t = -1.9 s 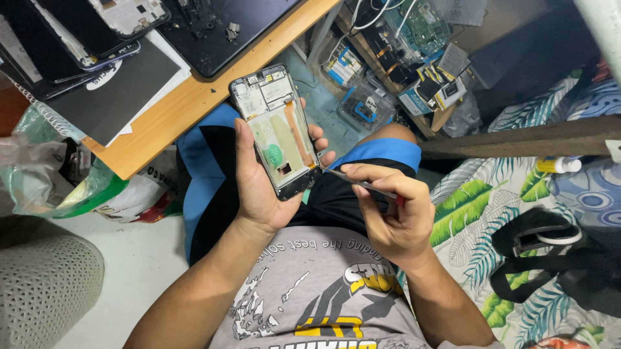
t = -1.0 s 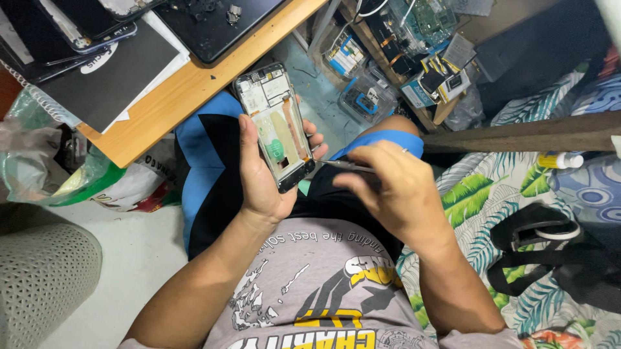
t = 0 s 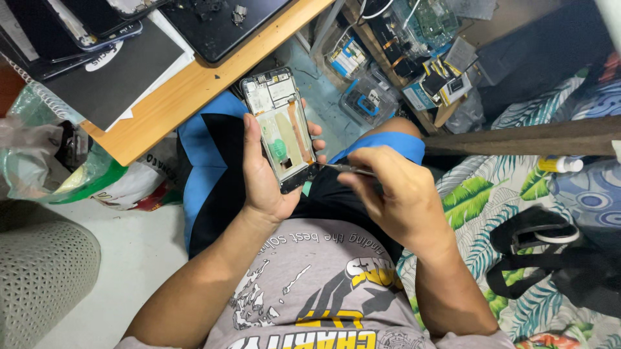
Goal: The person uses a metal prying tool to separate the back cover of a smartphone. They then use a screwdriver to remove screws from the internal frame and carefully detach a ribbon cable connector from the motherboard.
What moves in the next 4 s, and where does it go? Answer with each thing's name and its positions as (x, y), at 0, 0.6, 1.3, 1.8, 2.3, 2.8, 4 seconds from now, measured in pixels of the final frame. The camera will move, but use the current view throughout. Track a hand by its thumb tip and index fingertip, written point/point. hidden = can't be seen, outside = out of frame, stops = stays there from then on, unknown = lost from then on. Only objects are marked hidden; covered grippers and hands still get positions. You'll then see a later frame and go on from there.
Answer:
silver screwdriver with red cap: (359, 171) (357, 175) (363, 179) (349, 180) (322, 83) hidden hidden
left hand: (242, 117)/(300, 103) (240, 115)/(301, 102) (238, 114)/(299, 100) (240, 110)/(303, 97) (231, 111)/(289, 99) (239, 113)/(293, 104) (241, 112)/(300, 103)
right hand: (346, 175)/(353, 160) (344, 182)/(351, 162) (356, 178)/(358, 171) (353, 185)/(359, 175) (335, 96)/(335, 85) outside unknown

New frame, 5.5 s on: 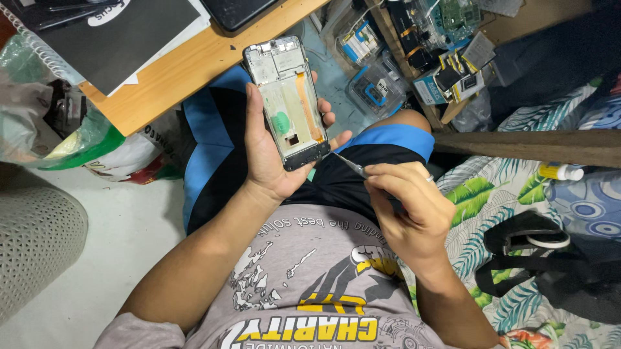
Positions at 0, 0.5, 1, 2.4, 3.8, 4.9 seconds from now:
silver screwdriver with red cap: (369, 176) (368, 179) (372, 174) (370, 169) (375, 125) (370, 134)
left hand: (243, 88)/(314, 74) (245, 90)/(315, 77) (253, 100)/(317, 84) (244, 94)/(310, 79) (242, 104)/(310, 78) unknown
right hand: (371, 184)/(376, 178) (370, 185)/(374, 182) (355, 169)/(368, 168) (360, 173)/(365, 154) (384, 131)/(382, 119) (379, 139)/(376, 129)

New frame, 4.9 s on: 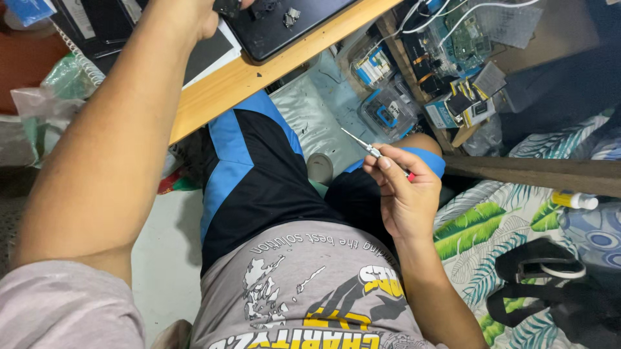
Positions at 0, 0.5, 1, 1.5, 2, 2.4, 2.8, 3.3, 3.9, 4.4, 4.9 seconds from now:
opened smartphone frame: hidden hidden (238, 7) (266, 64) (271, 73) (276, 76) (276, 81) (277, 82) (277, 84) (275, 82) (284, 105)
silver screwdriver with red cap: (378, 155) (373, 157) (384, 159) (349, 172) (357, 173) (354, 168) (358, 167) (361, 162) (358, 163) (357, 166) (395, 136)
right hand: (387, 160)/(384, 150) (382, 161)/(378, 151) (388, 162)/(391, 150) (347, 172)/(354, 169) (348, 171)/(355, 169) (342, 166)/(352, 163) (348, 168)/(348, 158) (346, 162)/(353, 154) (347, 164)/(351, 154) (353, 168)/(354, 162) (394, 139)/(406, 130)

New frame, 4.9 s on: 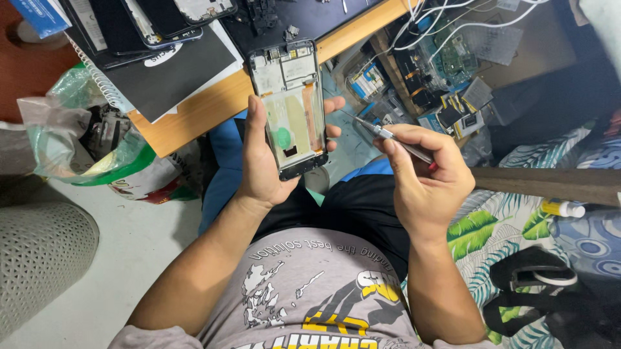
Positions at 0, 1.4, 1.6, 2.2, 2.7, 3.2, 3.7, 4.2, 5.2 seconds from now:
opened smartphone frame: (288, 110) hidden (241, 3) (275, 74) (281, 81) (288, 89) (289, 89) (289, 91) (297, 111)
silver screwdriver with red cap: (392, 139) (381, 155) (382, 154) (346, 161) (350, 168) (349, 167) (351, 167) (354, 168) (390, 142)
right hand: (391, 141)/(402, 133) (381, 159)/(387, 150) (381, 157)/(387, 149) (344, 162)/(353, 160) (344, 163)/(352, 161) (347, 168)/(338, 157) (346, 169)/(347, 157) (342, 171)/(351, 154) (387, 144)/(395, 135)

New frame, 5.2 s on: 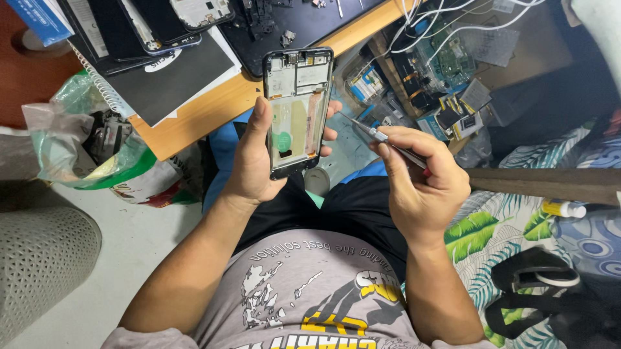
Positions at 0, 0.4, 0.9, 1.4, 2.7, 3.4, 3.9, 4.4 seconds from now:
opened smartphone frame: (296, 112) (293, 103) (245, 1) hidden (301, 87) (311, 97) stops
silver screwdriver with red cap: (388, 142) (387, 141) (379, 148) (374, 151) (323, 179) (329, 178) (332, 181) (335, 179)
left hand: (255, 101)/(318, 87) (251, 86)/(313, 78) outside unknown
right hand: (385, 144)/(393, 135) (383, 142)/(391, 135) (374, 152)/(380, 145) (371, 153)/(377, 147) (328, 182)/(330, 179) (333, 185)/(335, 178) (333, 187)/(335, 172) (333, 186)/(336, 165)

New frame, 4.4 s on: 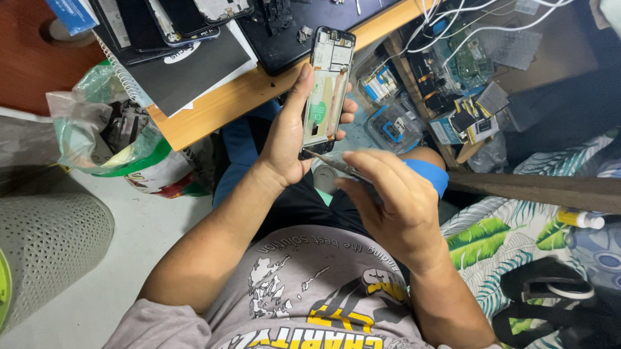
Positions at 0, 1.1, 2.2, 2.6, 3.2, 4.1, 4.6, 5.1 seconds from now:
opened smartphone frame: (326, 92) (315, 111) (284, 32) (274, 6) (298, 93) (312, 95) stops
silver screwdriver with red cap: (347, 171) (399, 140) (381, 149) (389, 149) (330, 185) (337, 185) (339, 181) (341, 180)
left hand: (299, 71)/(348, 87) (304, 117)/(337, 96) outside/(280, 3) outside (259, 72)/(320, 74) (282, 82)/(326, 82) (275, 77)/(327, 81) (279, 76)/(327, 82)
right hand: (345, 178)/(349, 157) (396, 144)/(404, 135) (380, 153)/(385, 144) (387, 153)/(392, 145) (333, 190)/(340, 184) (334, 185)/(341, 180) (335, 184)/(345, 178) (330, 201)/(340, 172)

